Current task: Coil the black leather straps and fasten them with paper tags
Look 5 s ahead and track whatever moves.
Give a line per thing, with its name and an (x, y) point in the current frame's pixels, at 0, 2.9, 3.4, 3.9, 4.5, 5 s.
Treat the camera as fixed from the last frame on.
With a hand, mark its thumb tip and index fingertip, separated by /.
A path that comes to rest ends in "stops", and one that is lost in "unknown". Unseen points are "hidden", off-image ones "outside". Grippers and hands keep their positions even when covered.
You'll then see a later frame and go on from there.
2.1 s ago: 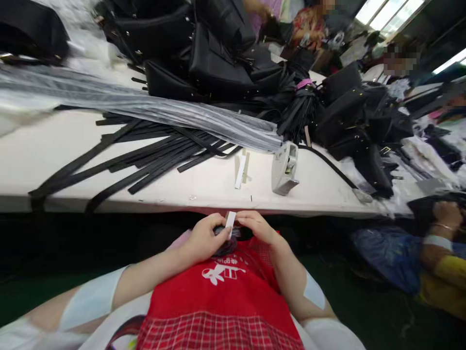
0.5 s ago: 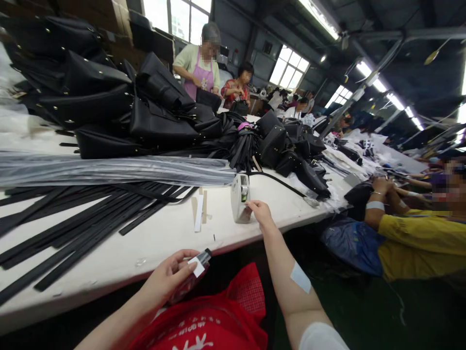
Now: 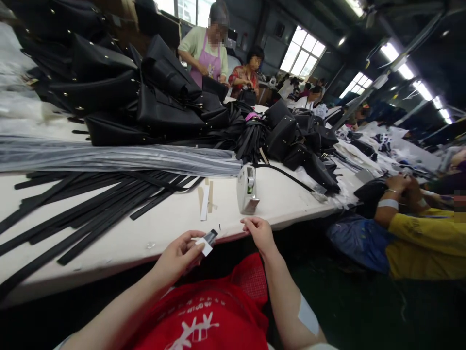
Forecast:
black strap in clear plastic sleeve: hidden (76, 163) (115, 263) (180, 299) (193, 256) (193, 252)
left hand: (208, 243)/(207, 239) (118, 172)/(111, 168) (122, 277)/(140, 268) (166, 347)/(171, 345) (197, 244)/(198, 262) (160, 286)/(159, 306)

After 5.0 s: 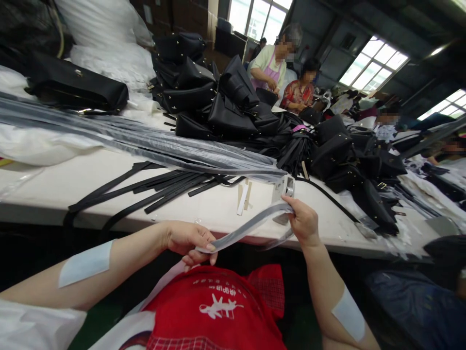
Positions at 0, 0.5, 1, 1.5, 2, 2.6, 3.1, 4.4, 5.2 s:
black strap in clear plastic sleeve: (237, 235) (244, 211) (244, 219) (243, 214) (243, 202) (236, 206) (220, 188) (239, 222) (210, 266)
left hand: (213, 250)/(210, 265) (235, 192)/(241, 193) (247, 205)/(250, 229) (242, 217)/(234, 219) (239, 181)/(252, 194) (233, 185)/(236, 216) (233, 205)/(226, 200) (238, 218)/(224, 237) (222, 242)/(217, 250)
right hand: (287, 207)/(282, 198) (241, 226)/(229, 232) (240, 228)/(239, 213) (258, 235)/(244, 247) (229, 227)/(225, 230) (250, 212)/(246, 206) (244, 232)/(232, 237) (273, 210)/(255, 208) (237, 214)/(238, 219)

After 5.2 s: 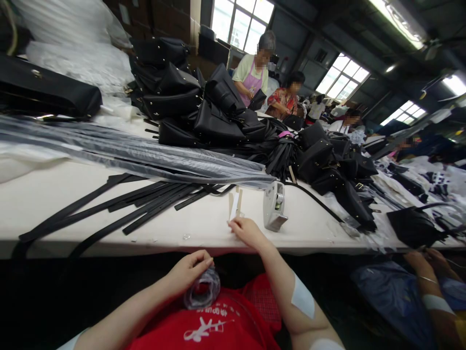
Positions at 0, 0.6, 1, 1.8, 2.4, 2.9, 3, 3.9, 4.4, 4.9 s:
black strap in clear plastic sleeve: (203, 289) (203, 285) (205, 283) (205, 286) (208, 292) (208, 290) (205, 290) (203, 277) (216, 280) (223, 264)
white paper tag: (234, 208) (238, 202) (240, 215) (213, 279) (214, 271) (217, 266) (215, 266) (212, 264) (219, 274) (222, 260)
left hand: (216, 260)/(209, 269) (215, 258)/(214, 266) (215, 256)/(213, 264) (214, 255)/(214, 264) (220, 269)/(214, 278) (217, 270)/(215, 275) (215, 268)/(211, 276) (214, 261)/(216, 261) (225, 266)/(222, 264) (230, 256)/(227, 252)
right hand: (230, 226)/(230, 231) (244, 211)/(242, 214) (246, 227)/(244, 213) (223, 284)/(218, 280) (217, 266)/(220, 267) (218, 263)/(217, 269) (220, 266)/(217, 273) (223, 281)/(209, 262) (286, 209)/(281, 213) (278, 231)/(273, 235)

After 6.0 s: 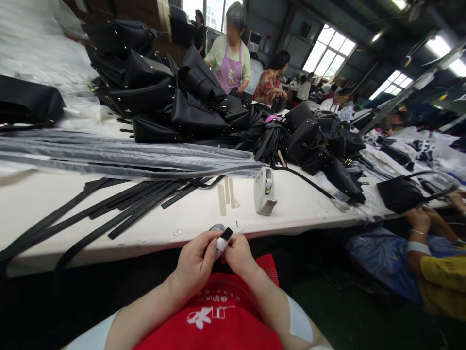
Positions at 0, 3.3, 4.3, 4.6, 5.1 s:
black strap in clear plastic sleeve: hidden (225, 264) (198, 197) (201, 217) (211, 230)
right hand: (217, 244)/(217, 256) (266, 213)/(265, 215) (224, 241)/(219, 238) (211, 240)/(206, 251) (216, 234)/(210, 221)

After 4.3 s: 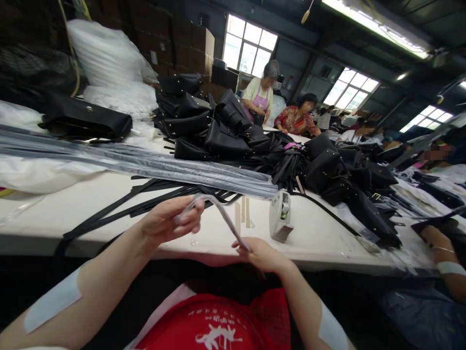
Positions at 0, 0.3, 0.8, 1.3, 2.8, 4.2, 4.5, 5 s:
black strap in clear plastic sleeve: (222, 211) (222, 230) (230, 244) (212, 223) (216, 225) (230, 229) (226, 256) (212, 296)
left hand: (197, 202)/(199, 207) (215, 218)/(220, 222) (231, 223)/(237, 256) (214, 204)/(227, 211) (212, 200)/(223, 222) (234, 234)/(229, 246) (232, 240)/(229, 269) (223, 266)/(223, 275)
right hand: (239, 258)/(233, 255) (230, 253)/(223, 263) (232, 249)/(228, 235) (210, 289)/(204, 297) (226, 252)/(219, 247) (256, 222)/(236, 236) (236, 252)/(233, 245) (218, 275)/(221, 277)

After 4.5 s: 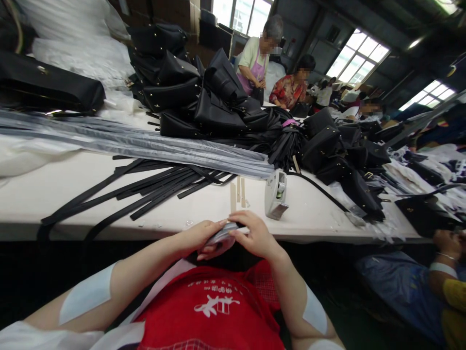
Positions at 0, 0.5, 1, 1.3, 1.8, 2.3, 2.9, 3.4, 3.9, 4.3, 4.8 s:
black strap in clear plastic sleeve: (221, 236) (209, 271) (203, 268) (206, 267) (205, 269) (205, 268) (203, 267) (204, 269) (208, 273) (208, 270) (213, 267)
white paper tag: (233, 197) (233, 197) (229, 192) (228, 192) (226, 194) (224, 197) (207, 257) (211, 253) (220, 247) (216, 246) (216, 259)
left hand: (227, 221)/(224, 247) (219, 245)/(219, 252) (211, 242)/(214, 249) (214, 242)/(216, 249) (213, 242)/(216, 248) (213, 243)/(216, 249) (209, 242)/(214, 246) (212, 246)/(216, 250) (220, 250)/(214, 259) (216, 249)/(213, 256) (222, 260)/(215, 250)
right hand: (231, 232)/(229, 226) (214, 252)/(217, 254) (233, 205)/(236, 201) (236, 203)/(237, 201) (233, 199)/(235, 199) (237, 205)/(234, 207) (228, 258)/(232, 262) (218, 255)/(222, 256) (220, 234)/(218, 249) (219, 243)/(214, 245) (219, 257)/(218, 256)

